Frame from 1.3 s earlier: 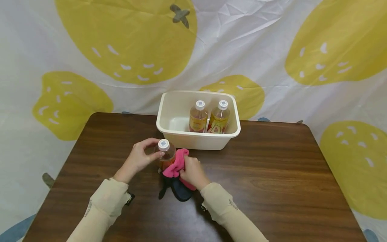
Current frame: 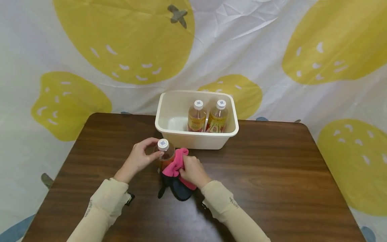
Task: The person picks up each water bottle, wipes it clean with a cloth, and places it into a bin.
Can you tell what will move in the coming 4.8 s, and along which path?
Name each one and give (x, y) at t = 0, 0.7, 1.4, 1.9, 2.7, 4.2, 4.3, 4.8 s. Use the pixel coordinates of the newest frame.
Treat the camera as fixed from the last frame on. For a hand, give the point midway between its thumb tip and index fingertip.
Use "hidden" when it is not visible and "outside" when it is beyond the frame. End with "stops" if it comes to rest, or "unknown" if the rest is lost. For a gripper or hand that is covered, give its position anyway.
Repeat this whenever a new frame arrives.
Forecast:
pink and black cloth: (178, 174) (189, 174) (250, 185) (253, 189) (258, 183) stops
right hand: (185, 163) (195, 164) (250, 174) (256, 178) (252, 172) (232, 131) (229, 131) (228, 134)

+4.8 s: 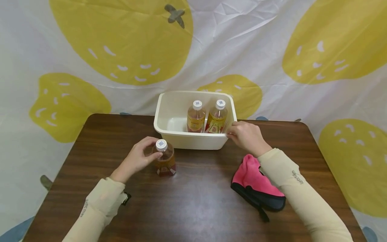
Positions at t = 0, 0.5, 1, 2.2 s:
amber drink bottle with white cap: (165, 159) (165, 159) (160, 149) (174, 107)
left hand: (167, 147) (166, 146) (157, 134) (174, 94)

